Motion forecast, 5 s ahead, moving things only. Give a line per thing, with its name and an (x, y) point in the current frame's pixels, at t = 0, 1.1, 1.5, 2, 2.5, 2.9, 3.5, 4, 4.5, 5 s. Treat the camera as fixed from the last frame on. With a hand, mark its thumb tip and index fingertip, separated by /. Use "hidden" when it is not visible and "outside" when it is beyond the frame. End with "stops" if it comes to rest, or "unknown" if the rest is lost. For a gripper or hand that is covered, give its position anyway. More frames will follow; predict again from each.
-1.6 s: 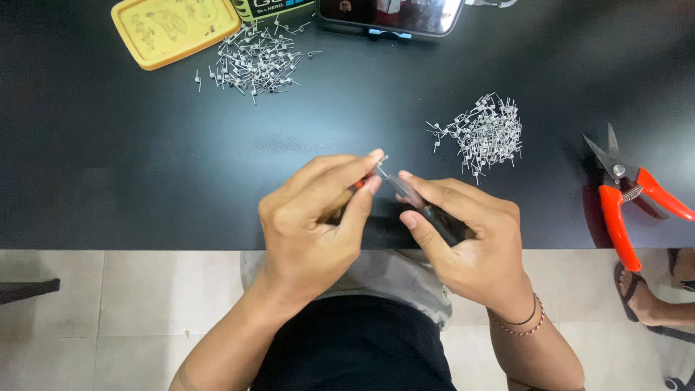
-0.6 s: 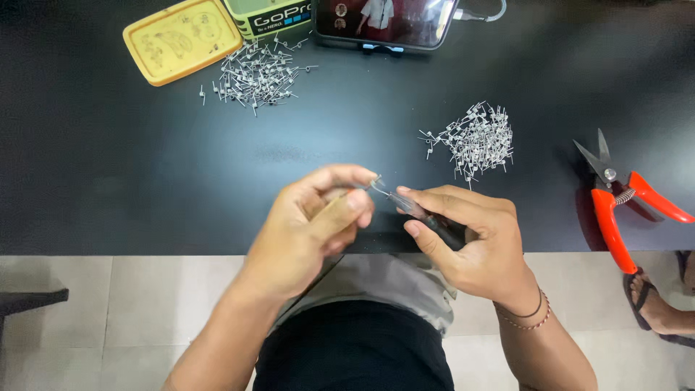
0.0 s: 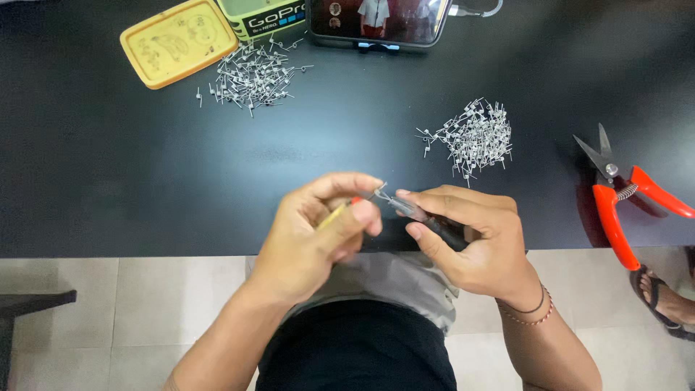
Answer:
black-handled needle-nose pliers: (430, 223) (430, 226) (431, 228) (457, 213) (444, 161) (455, 190) (437, 217) (412, 222) stops
yellow-handled rod tool with orange collar: (340, 212) (354, 231) (341, 216) (293, 187) (280, 189) (344, 234) (339, 221) (313, 215) (313, 215) (307, 214)
small wire coil: (379, 191) (383, 195) (383, 196) (320, 148) hidden hidden hidden hidden hidden hidden
small wire coil: hidden hidden hidden hidden hidden (403, 187) (384, 193) (351, 189) stops
left hand: (370, 207)/(384, 195) (366, 204)/(381, 200) (376, 200)/(379, 194) (325, 170)/(335, 158) (307, 175)/(278, 127) (378, 225)/(388, 189) (378, 213)/(387, 188) (342, 197)/(351, 188) (344, 193)/(360, 200) (340, 196)/(346, 191)
right hand: (407, 224)/(402, 199) (408, 225)/(402, 202) (412, 230)/(405, 206) (429, 215)/(426, 190) (422, 154)/(446, 162) (409, 179)/(412, 185) (402, 216)/(414, 196) (385, 225)/(381, 194) (385, 226)/(383, 195) (393, 229)/(387, 194)

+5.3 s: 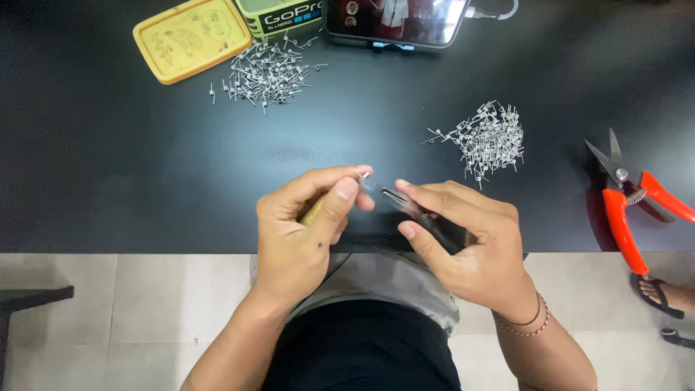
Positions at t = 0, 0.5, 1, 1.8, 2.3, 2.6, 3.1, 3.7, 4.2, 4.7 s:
black-handled needle-nose pliers: (427, 219) (423, 215) (426, 208) (441, 218) (444, 219) (445, 217) (447, 220) (448, 219) (464, 232) (476, 257)
yellow-handled rod tool with orange collar: (320, 207) (328, 212) (337, 195) (342, 207) (361, 228) (361, 215) (364, 226) (356, 212) (353, 219) (357, 316)
small wire coil: (363, 178) (368, 179) (371, 162) (382, 182) (389, 188) (399, 180) (396, 192) (396, 186) (390, 201) (385, 333)
left hand: (350, 187)/(366, 176) (365, 199)/(368, 178) (368, 175)/(371, 154) (378, 204)/(390, 189) (378, 200)/(391, 190) (390, 189)/(395, 180) (384, 200)/(399, 196) (391, 203)/(392, 187) (378, 208)/(382, 200) (391, 328)/(387, 307)
right hand: (401, 222)/(401, 187) (398, 217)/(398, 186) (404, 216)/(401, 182) (417, 222)/(414, 193) (418, 221)/(416, 192) (422, 217)/(419, 190) (422, 221)/(420, 195) (424, 219)/(423, 192) (435, 237)/(432, 203) (440, 257)/(447, 223)

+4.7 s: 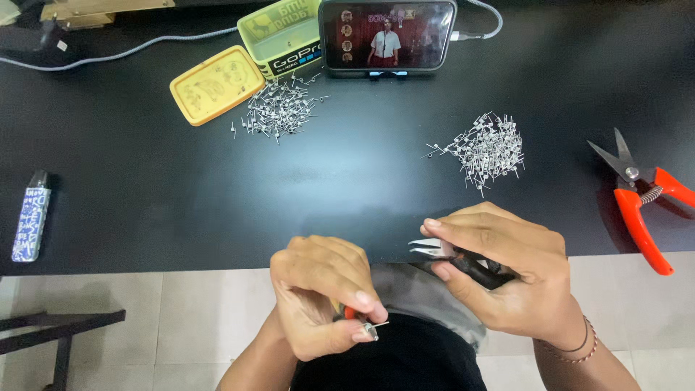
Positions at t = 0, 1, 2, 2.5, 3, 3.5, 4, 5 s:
black-handled needle-nose pliers: (462, 260) (460, 175) (462, 206) (427, 227) (420, 229) (417, 228) (421, 227) (420, 223)
yellow-handled rod tool with orange collar: (344, 314) (281, 194) (366, 243) (330, 227) (331, 228) (328, 226) (320, 223) (334, 214)
small wire coil: hidden hidden (413, 204) (365, 202) (367, 203) (367, 201) (355, 193) (361, 185)
left hand: (376, 324)/(370, 304) (299, 181)/(243, 128) (394, 232)/(400, 206) (359, 208)/(357, 190) (362, 212)/(366, 201) (357, 205)/(355, 214) (344, 205)/(359, 195) (354, 193)/(352, 182)
right hand: (429, 261)/(431, 229) (455, 170)/(459, 176) (410, 208)/(421, 203) (409, 236)/(399, 205) (395, 233)/(390, 201) (398, 236)/(391, 200) (397, 232)/(392, 199) (401, 228)/(394, 196)

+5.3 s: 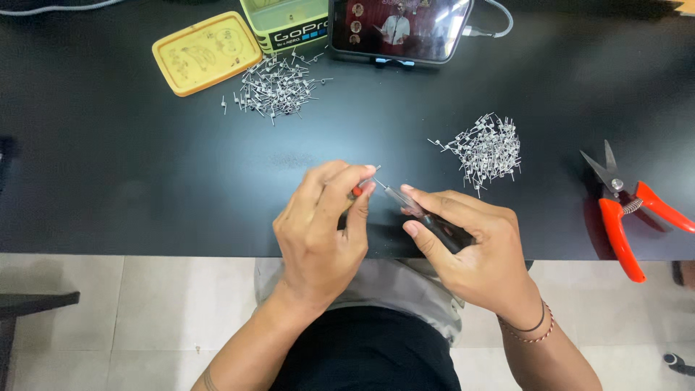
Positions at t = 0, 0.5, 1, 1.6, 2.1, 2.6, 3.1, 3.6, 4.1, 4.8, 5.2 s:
black-handled needle-nose pliers: (428, 218) (432, 220) (433, 218) (436, 223) (439, 223) (439, 222) (493, 174) (453, 164) (473, 206) (431, 217) (431, 218)
yellow-handled rod tool with orange collar: (344, 203) (353, 215) (354, 216) (348, 218) (364, 232) (350, 217) (275, 176) (340, 206) (367, 222) (331, 210) (337, 213)
small wire coil: (374, 175) (385, 183) (389, 185) (387, 194) (389, 193) (388, 189) hidden hidden hidden hidden hidden
small wire coil: hidden hidden hidden hidden hidden hidden hidden hidden (418, 187) (371, 183) (379, 185)
left hand: (362, 179)/(368, 171) (374, 191)/(377, 183) (381, 199)/(375, 177) (382, 209)/(391, 197) (376, 202)/(386, 199) (379, 196)/(382, 188) (296, 161)/(242, 99) (369, 199)/(358, 162) (404, 214)/(410, 192) (362, 190)/(373, 180) (369, 188)/(385, 186)
right hand: (407, 224)/(404, 190) (411, 223)/(407, 192) (411, 224)/(406, 194) (414, 225)/(410, 198) (417, 225)/(411, 198) (420, 228)/(416, 198) (479, 165)/(484, 169) (439, 156)/(438, 155) (424, 191)/(429, 191) (406, 220)/(401, 186) (407, 223)/(404, 189)

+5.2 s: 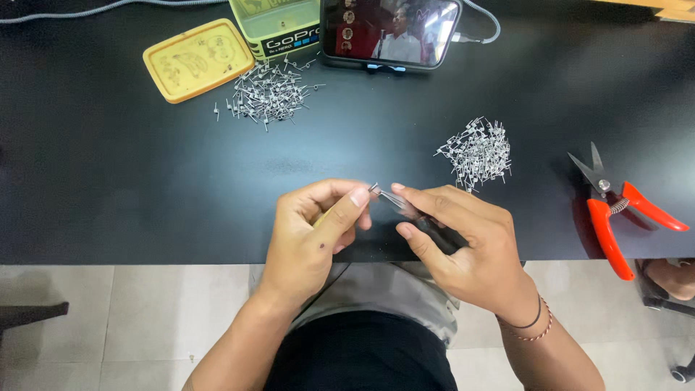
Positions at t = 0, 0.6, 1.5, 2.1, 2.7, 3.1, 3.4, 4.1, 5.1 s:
black-handled needle-nose pliers: (424, 220) (429, 222) (420, 214) (424, 219) (433, 226) (438, 226) (439, 226) stops
yellow-handled rod tool with orange collar: (330, 217) (324, 212) (334, 209) (340, 201) (345, 228) (346, 217) (354, 224) (352, 231) (346, 227)
small wire coil: (371, 189) (363, 188) (367, 176) (367, 173) (376, 195) (384, 191) (387, 194) (391, 207) (382, 207)
left hand: (361, 192)/(378, 189) (359, 189)/(348, 177) (364, 190)/(366, 169) (356, 180)/(364, 172) (367, 207)/(383, 205) (374, 202)/(375, 185) (385, 208)/(382, 189) (385, 223)/(395, 211) (376, 214)/(380, 205)
right hand: (400, 226)/(396, 192) (406, 227)/(403, 189) (397, 220)/(395, 187) (405, 225)/(398, 192) (414, 233)/(401, 205) (422, 229)/(411, 199) (419, 230)/(406, 203) (421, 237)/(410, 210) (416, 228)/(416, 198)

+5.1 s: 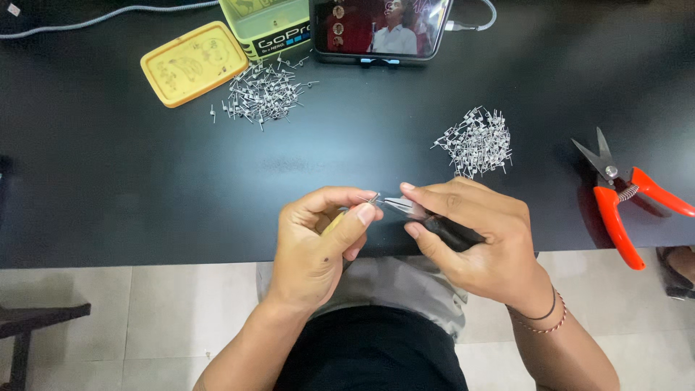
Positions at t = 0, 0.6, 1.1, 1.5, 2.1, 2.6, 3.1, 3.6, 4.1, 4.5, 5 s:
black-handled needle-nose pliers: (433, 222) (426, 229) (472, 307) (469, 299) (416, 218) (406, 216) (408, 214) (413, 221) (417, 216) (419, 215) (432, 224)
yellow-handled rod tool with orange collar: (337, 223) (334, 229) (335, 317) (337, 294) (310, 218) (317, 220) (328, 207) (338, 240) (330, 218) (334, 217) (322, 220)
small wire coil: (372, 201) (372, 203) (360, 333) (370, 315) (340, 184) (350, 181) (356, 178) (362, 197) (365, 190) (367, 189) (357, 190)
left hand: (366, 209)/(371, 199) (362, 204)/(358, 215) (355, 338)/(371, 307) (352, 313)/(360, 288) (345, 208)/(343, 180) (347, 199)/(348, 179) (347, 187)/(351, 176) (348, 210)/(366, 203) (365, 206)/(360, 190) (364, 203)/(369, 189) (349, 195)/(359, 191)
right hand: (407, 222)/(405, 191) (404, 234)/(401, 199) (437, 298)/(434, 263) (430, 293)/(427, 258) (392, 221)/(388, 194) (386, 222)/(381, 194) (389, 222)/(382, 197) (394, 225)/(383, 203) (397, 221)/(388, 198) (402, 219)/(392, 197) (411, 230)/(399, 200)

